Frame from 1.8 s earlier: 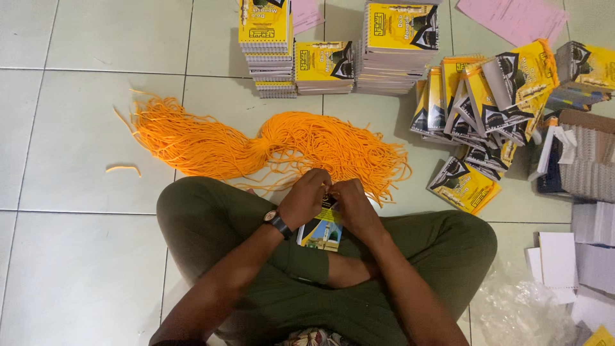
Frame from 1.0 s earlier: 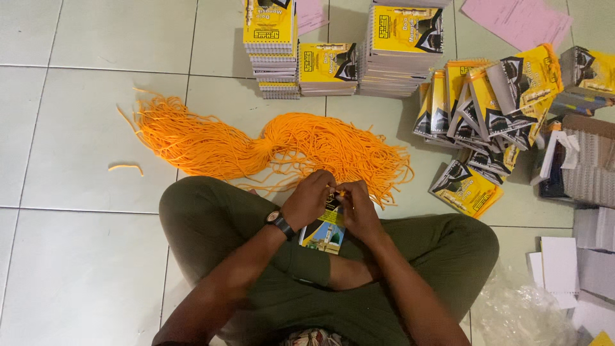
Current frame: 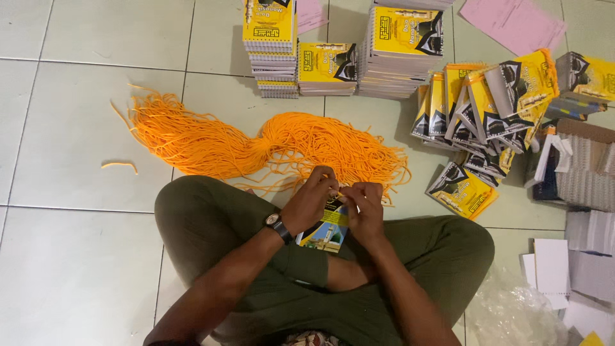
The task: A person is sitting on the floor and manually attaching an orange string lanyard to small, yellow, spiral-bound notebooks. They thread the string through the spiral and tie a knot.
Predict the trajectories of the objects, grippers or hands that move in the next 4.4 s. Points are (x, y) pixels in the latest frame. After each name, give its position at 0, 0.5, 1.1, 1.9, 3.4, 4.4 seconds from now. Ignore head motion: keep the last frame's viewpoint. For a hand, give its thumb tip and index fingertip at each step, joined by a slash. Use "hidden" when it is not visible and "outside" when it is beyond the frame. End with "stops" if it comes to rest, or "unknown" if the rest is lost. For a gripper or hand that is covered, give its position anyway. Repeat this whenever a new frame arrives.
yellow spiral notebook: (325, 228) (325, 227) (331, 219) (380, 175) (463, 191) (463, 191)
left hand: (328, 192)/(339, 191) (334, 189)/(345, 183) (336, 193)/(335, 178) (319, 166)/(315, 163) (316, 164)/(318, 171) (313, 77)/(309, 92)
right hand: (343, 194)/(341, 191) (343, 190)/(358, 190) (348, 194)/(348, 188) (387, 182)/(392, 177) (397, 177)/(400, 182) (366, 180)/(365, 174)

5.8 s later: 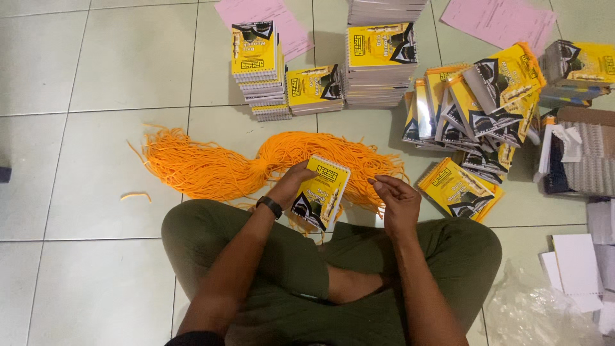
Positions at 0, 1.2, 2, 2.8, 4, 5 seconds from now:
yellow spiral notebook: (320, 193) (323, 201) (323, 202) (321, 203) (301, 184) (303, 183)
orange string lanyard: (371, 183) (361, 188) (359, 189) (351, 189) (237, 130) (263, 167)
left hand: (318, 177)/(328, 167) (332, 184)/(332, 168) (333, 184)/(327, 168) (337, 185)/(343, 163) (190, 126)/(195, 114) (142, 139)/(141, 127)
right hand: (375, 183)/(379, 176) (362, 183)/(363, 174) (360, 184)/(370, 167) (347, 194)/(356, 172) (351, 210)/(355, 191) (458, 187)/(476, 178)

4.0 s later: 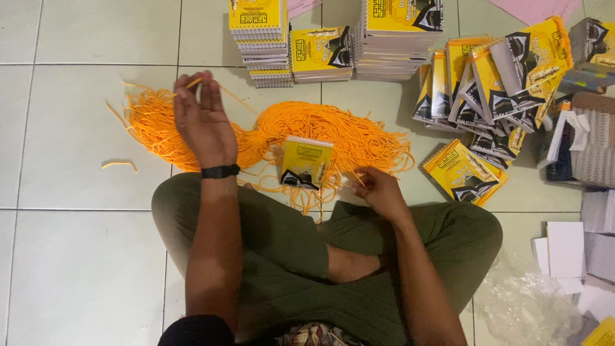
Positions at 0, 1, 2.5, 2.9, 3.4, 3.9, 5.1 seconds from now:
yellow spiral notebook: (306, 163) (312, 164) (332, 139) stops
orange string lanyard: (235, 98) (266, 144) (328, 162) (327, 163) (328, 162) (353, 182) (350, 173)
left hand: (181, 91)/(187, 77) (124, 104)/(122, 89) (310, 126)/(320, 122) (306, 122)/(316, 118) (315, 127)/(327, 128) (352, 186)/(358, 191) (347, 164)/(353, 165)
right hand: (353, 191)/(358, 171) (468, 173)/(489, 166) (360, 188)/(361, 190) (363, 187)/(368, 188) (367, 187)/(370, 183) (357, 189)/(354, 176) (349, 181)/(353, 182)

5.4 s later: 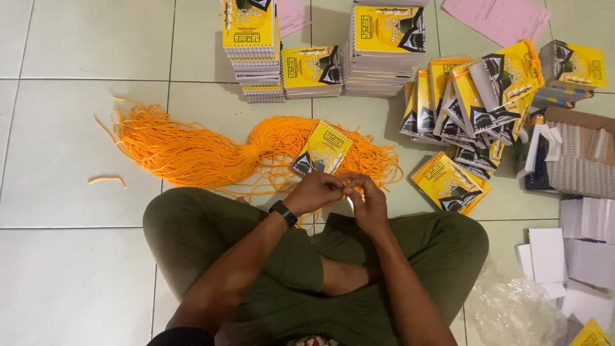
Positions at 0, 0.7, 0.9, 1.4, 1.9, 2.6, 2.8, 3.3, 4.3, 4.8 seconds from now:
yellow spiral notebook: (322, 151) (322, 151) (322, 151) (322, 151) (322, 151) (322, 151) (322, 151) (322, 151) (333, 194) (327, 205)
orange string lanyard: (345, 187) (350, 184) (349, 183) (349, 183) (348, 182) (343, 182) (344, 180) (349, 184) (409, 225) (406, 190)
left hand: (347, 191)/(345, 187) (346, 185)/(354, 176) (345, 183)/(351, 176) (345, 180)/(349, 176) (347, 181)/(342, 180) (341, 176)/(334, 182) (339, 180)/(337, 179) (346, 196)/(341, 188) (340, 188)/(331, 170) (340, 192)/(334, 185)
right hand: (344, 188)/(346, 188) (353, 181)/(356, 180) (354, 179)/(351, 181) (354, 182)/(351, 182) (349, 187)/(351, 184) (346, 181)/(346, 181) (348, 181)/(348, 180) (350, 183)/(350, 187) (493, 195)/(483, 200) (472, 153)/(475, 166)

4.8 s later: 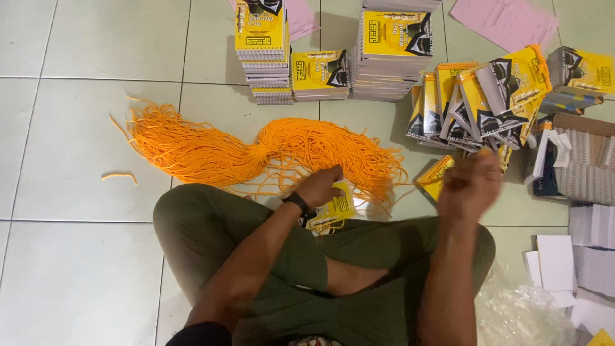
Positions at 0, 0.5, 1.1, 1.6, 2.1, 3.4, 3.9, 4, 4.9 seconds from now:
yellow spiral notebook: (331, 205) (243, 140) (247, 145) (240, 152) (329, 262) (337, 205) (334, 221) (335, 233) (335, 214)
orange string lanyard: (408, 189) (408, 172) (355, 166) (355, 176) (365, 215) (347, 181) (352, 200) (358, 216) (351, 185)
left hand: (343, 192)/(337, 185) (246, 117)/(247, 105) (241, 113)/(240, 97) (229, 118)/(229, 105) (342, 231)/(331, 220) (338, 175)/(328, 166) (347, 192)/(345, 181) (356, 207)/(350, 196) (345, 184)/(339, 175)
right hand: (475, 153)/(477, 165) (467, 161)/(463, 165) (386, 175)/(386, 173) (381, 188)/(379, 185) (367, 178)/(362, 180) (367, 191)/(353, 185) (353, 191)/(349, 192) (352, 188)/(349, 194) (360, 184)/(357, 177)

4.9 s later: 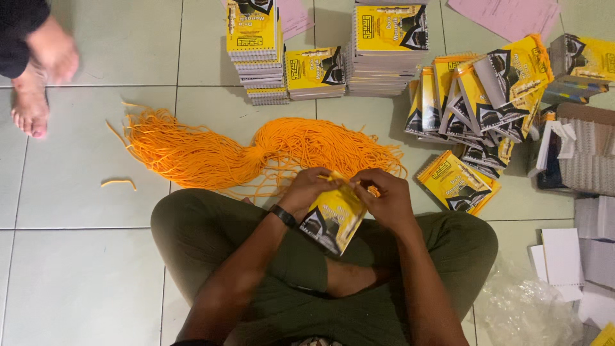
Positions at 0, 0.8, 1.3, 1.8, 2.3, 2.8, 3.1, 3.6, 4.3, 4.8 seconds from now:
yellow spiral notebook: (332, 215) (328, 197) (326, 209) (328, 210) (327, 211) (327, 210) (328, 210) (327, 210) (334, 203) (471, 173)
orange string lanyard: (348, 185) (333, 172) (331, 179) (336, 184) (334, 185) (334, 183) (337, 183) (334, 184) (337, 174) (507, 181)
left hand: (342, 184)/(336, 175) (330, 173)/(331, 161) (325, 183)/(326, 178) (330, 179)/(331, 184) (332, 181)/(332, 182) (333, 183)/(328, 186) (332, 180)/(330, 186) (332, 181)/(333, 180) (332, 174)/(333, 165) (315, 174)/(317, 170)
right hand: (357, 185)/(353, 178) (349, 178)/(344, 170) (343, 190)/(337, 178) (344, 181)/(340, 177) (336, 192)/(336, 183) (343, 187)/(337, 179) (340, 183)/(340, 179) (333, 195)/(337, 184) (339, 181)/(355, 167) (465, 173)/(483, 180)

